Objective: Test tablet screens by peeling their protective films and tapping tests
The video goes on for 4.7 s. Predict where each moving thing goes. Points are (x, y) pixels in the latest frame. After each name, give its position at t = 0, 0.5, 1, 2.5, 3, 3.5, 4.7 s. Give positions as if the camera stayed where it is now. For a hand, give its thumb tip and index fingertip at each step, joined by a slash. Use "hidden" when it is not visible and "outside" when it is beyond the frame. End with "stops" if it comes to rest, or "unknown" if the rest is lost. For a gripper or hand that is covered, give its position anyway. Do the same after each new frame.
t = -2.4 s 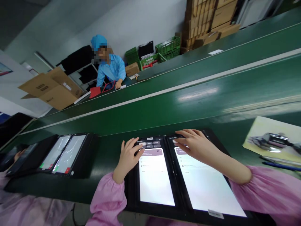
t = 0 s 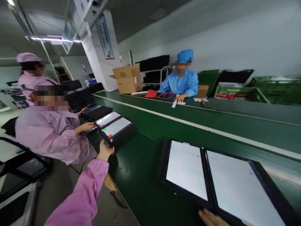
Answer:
black tray with two tablets: (113, 124) (115, 122) hidden (201, 223) outside stops
left hand: (107, 137)/(109, 140) (116, 129)/(119, 131) unknown

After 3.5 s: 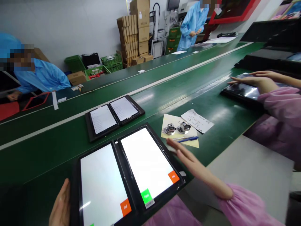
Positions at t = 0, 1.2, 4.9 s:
clear protective film: (103, 185) (103, 185) (116, 204)
left hand: (64, 189)/(66, 181) (65, 163)/(76, 158) (62, 183)/(69, 174)
right hand: (177, 146)/(169, 136) (103, 144)/(104, 146) unknown

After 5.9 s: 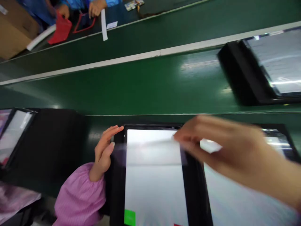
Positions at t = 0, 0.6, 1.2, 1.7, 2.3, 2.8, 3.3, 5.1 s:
clear protective film: (150, 151) (187, 79) (162, 117) (151, 184) stops
clear protective film: (245, 198) (245, 198) (245, 198) (245, 198) (219, 178) (207, 191) (195, 207) (258, 85)
left hand: (112, 142)/(117, 130) (111, 142)/(115, 132) (106, 170)/(101, 147) outside/(111, 216) (150, 219)/(159, 200) outside outside outside
right hand: (182, 140)/(174, 148) (196, 103)/(208, 100) (194, 181)/(202, 170) outside (292, 131)/(266, 132) unknown

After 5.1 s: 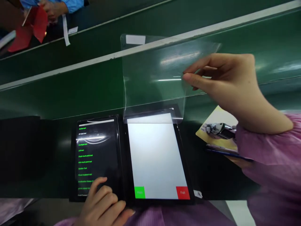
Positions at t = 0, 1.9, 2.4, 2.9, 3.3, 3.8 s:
black tray with two tablets: (125, 158) (125, 158) (125, 158) (125, 158) (125, 158) (130, 155)
clear protective film: (162, 78) (193, 88) (160, 153) stops
right hand: (182, 76)/(186, 76) (215, 100)/(228, 98) unknown

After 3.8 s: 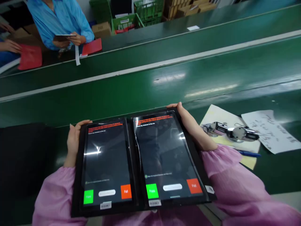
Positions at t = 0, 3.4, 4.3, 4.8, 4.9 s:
black tray with two tablets: (136, 160) (108, 186) stops
left hand: (69, 123)/(87, 122) (82, 193)/(73, 166) (95, 141)/(98, 134) (98, 142)/(99, 134) (96, 144)/(96, 135)
right hand: (177, 100)/(164, 108) (170, 181)/(159, 177) (142, 129)/(140, 128) (143, 131)/(139, 127) (143, 132)/(139, 128)

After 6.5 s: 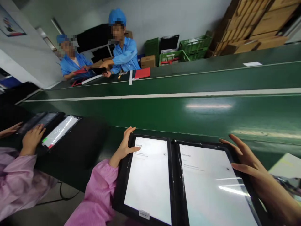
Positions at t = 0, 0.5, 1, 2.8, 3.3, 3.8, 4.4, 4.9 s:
black tray with two tablets: (176, 182) (176, 167) (171, 128) (203, 111) stops
clear protective film: hidden hidden (194, 156) (194, 156) (194, 156) (194, 156) (215, 190) (190, 141)
left hand: (140, 145)/(135, 128) (121, 201)/(121, 172) (134, 137)/(131, 127) (134, 129)/(139, 134) (137, 133)/(138, 133) outside/(177, 213) outside (186, 129)/(173, 125)

